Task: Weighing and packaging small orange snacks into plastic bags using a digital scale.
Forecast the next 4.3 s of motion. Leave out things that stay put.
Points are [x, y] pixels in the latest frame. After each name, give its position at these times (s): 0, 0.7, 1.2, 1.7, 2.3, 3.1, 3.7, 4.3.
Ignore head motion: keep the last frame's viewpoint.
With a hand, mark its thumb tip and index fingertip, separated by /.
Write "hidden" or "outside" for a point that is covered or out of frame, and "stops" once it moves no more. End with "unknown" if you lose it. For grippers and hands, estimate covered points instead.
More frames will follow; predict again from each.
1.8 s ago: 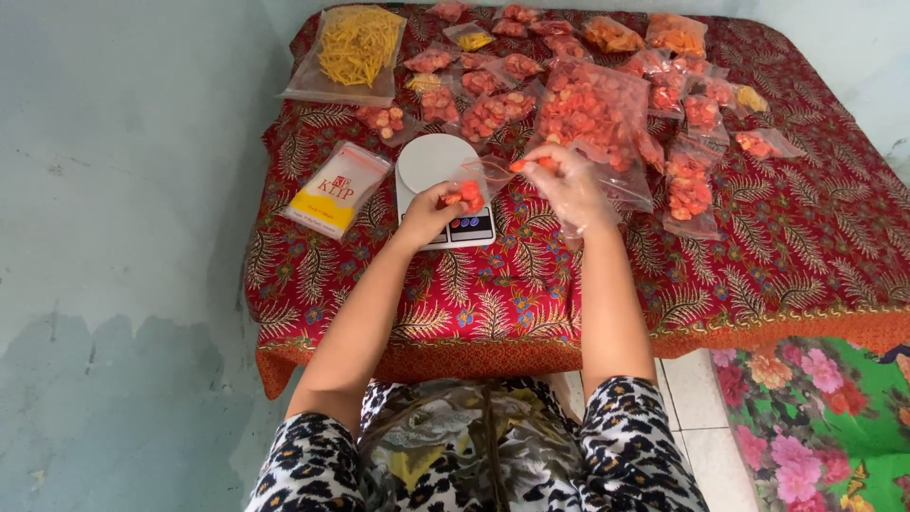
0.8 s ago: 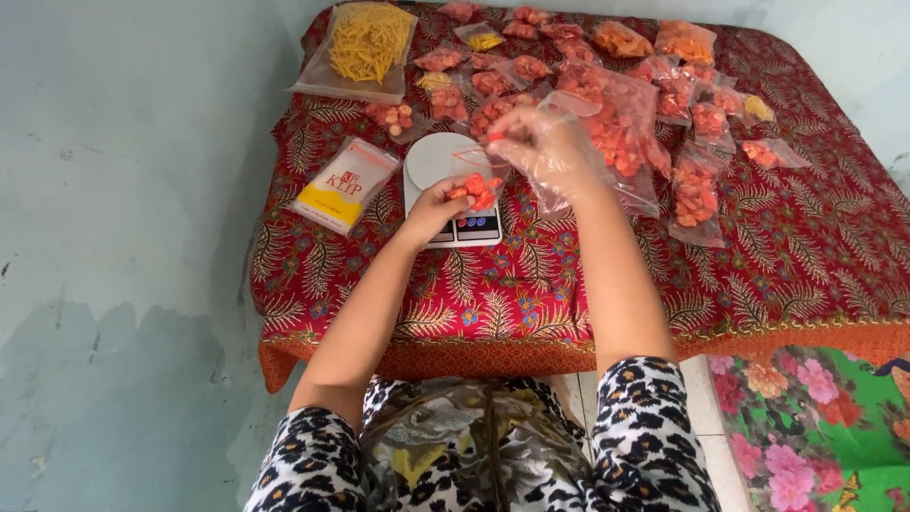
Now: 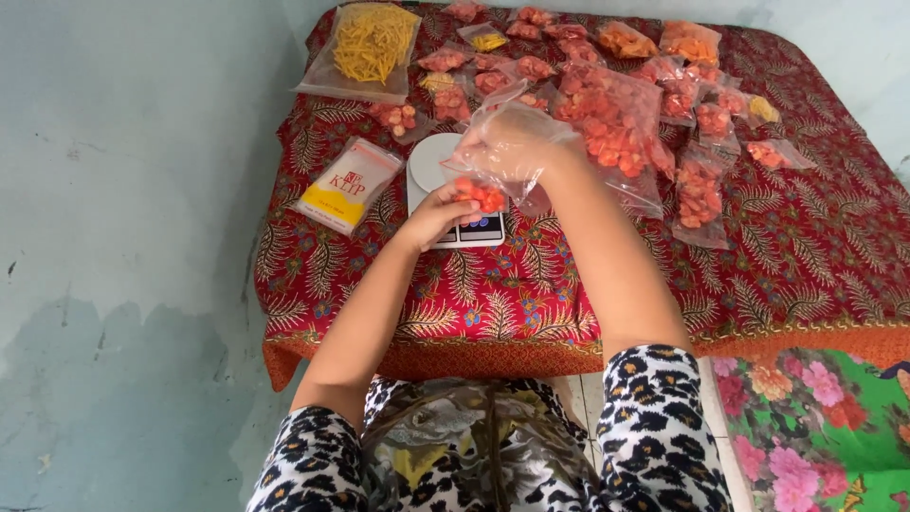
small clear zip bag of orange snacks: [479, 191] [458, 166] [461, 169] [460, 171] [459, 172] [459, 172] [461, 175] [485, 195]
left hand: [478, 206]/[477, 193] [468, 192]/[464, 173] [470, 196]/[465, 178] [467, 197]/[463, 180] [467, 196]/[461, 179] [467, 198]/[462, 181] [468, 201]/[463, 184] [481, 214]/[479, 203]
right hand: [458, 157]/[463, 161] [552, 152]/[560, 157] [553, 181]/[562, 177] [561, 167]/[568, 156] [569, 167]/[586, 146] [569, 171]/[576, 166] [569, 175]/[575, 174] [558, 189]/[559, 195]

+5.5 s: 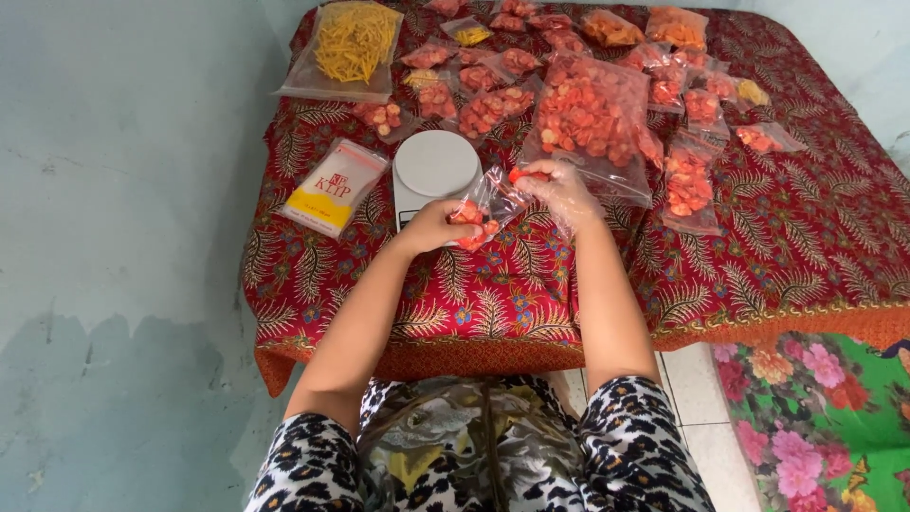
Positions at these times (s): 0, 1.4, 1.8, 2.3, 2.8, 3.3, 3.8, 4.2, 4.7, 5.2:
small clear zip bag of orange snacks: [485, 212] [488, 211] [489, 211] [442, 174] [453, 184] [454, 183] [456, 189] [455, 190] [459, 197] [469, 213]
left hand: [484, 238]/[479, 223] [480, 238]/[477, 224] [482, 236]/[476, 225] [453, 188]/[448, 175] [465, 208]/[459, 186] [470, 208]/[465, 176] [462, 192]/[457, 180] [464, 194]/[459, 183] [466, 201]/[465, 191] [475, 223]/[478, 206]
right hand: [515, 180]/[515, 179] [526, 177]/[528, 167] [530, 168]/[525, 172] [544, 180]/[543, 179] [552, 172]/[575, 152] [555, 169]/[558, 167] [563, 157]/[569, 157] [560, 181]/[556, 177] [554, 172]/[555, 163] [528, 173]/[528, 173]

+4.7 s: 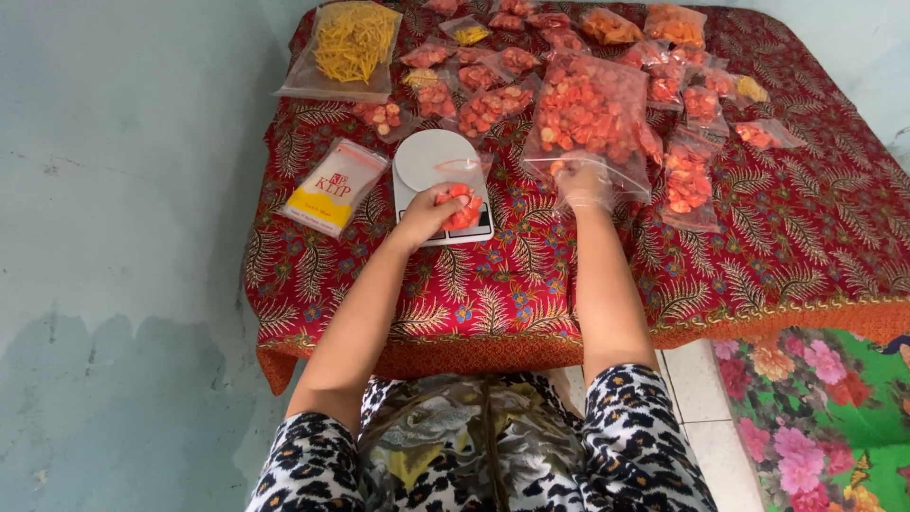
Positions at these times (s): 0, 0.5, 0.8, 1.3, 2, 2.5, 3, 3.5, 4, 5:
small clear zip bag of orange snacks: [461, 195] [471, 211] [472, 213] [474, 218] [476, 214] [460, 192] stops
handful of orange snacks: hidden [532, 178] [515, 173] [493, 188] hidden hidden hidden hidden hidden hidden
left hand: [467, 199]/[467, 189] [476, 221]/[479, 204] [476, 227]/[482, 208] [479, 233]/[485, 211] [486, 244]/[489, 215] [472, 206]/[474, 181] stops
right hand: [555, 169]/[557, 161] [529, 171]/[529, 170] [522, 171]/[522, 168] [497, 188]/[500, 181] [463, 168]/[473, 172] [547, 171]/[542, 180] [565, 190]/[559, 187] [548, 158]/[552, 149] [540, 152]/[554, 136] [544, 153]/[549, 147]

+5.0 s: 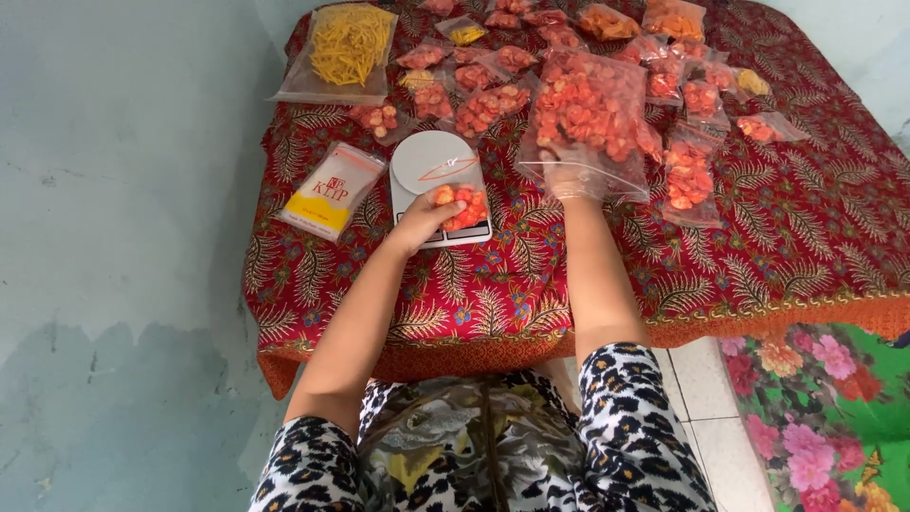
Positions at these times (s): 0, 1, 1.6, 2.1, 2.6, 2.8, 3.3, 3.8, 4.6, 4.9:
small clear zip bag of orange snacks: [456, 196] [458, 197] [459, 198] [465, 206] [472, 220] [475, 223] [474, 227] [474, 227] [471, 214] [461, 204]
handful of orange snacks: hidden hidden hidden hidden [547, 187] [526, 188] [500, 205] [506, 186] hidden hidden
left hand: [468, 205]/[468, 186] [469, 208]/[471, 186] [469, 211]/[472, 188] [471, 218]/[469, 199] [480, 234]/[477, 219] [478, 239]/[477, 220] [477, 244]/[480, 221] [482, 247]/[486, 223] [476, 220]/[476, 211] [475, 206]/[474, 190]
right hand: [543, 152]/[548, 147] [555, 140]/[561, 145] [545, 164]/[538, 154] [548, 161]/[548, 169] [547, 179]/[541, 188] [527, 179]/[523, 184] [506, 194]/[503, 189] [511, 184]/[504, 169] [566, 190]/[570, 195] [554, 186]/[565, 187]

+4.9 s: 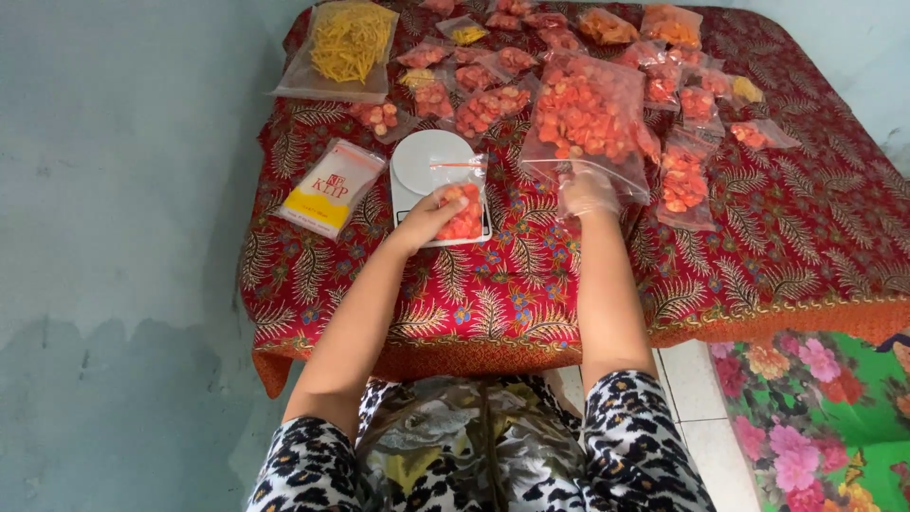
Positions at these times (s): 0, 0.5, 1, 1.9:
small clear zip bag of orange snacks: [459, 201] [460, 203] [466, 209] [476, 221]
handful of orange snacks: hidden hidden [550, 177] [494, 188]
left hand: [474, 202]/[472, 187] [473, 222]/[471, 199] [478, 232]/[473, 212] [476, 244]/[483, 203]
right hand: [551, 185]/[562, 186] [553, 168]/[560, 169] [552, 170]/[550, 169] [503, 185]/[504, 156]

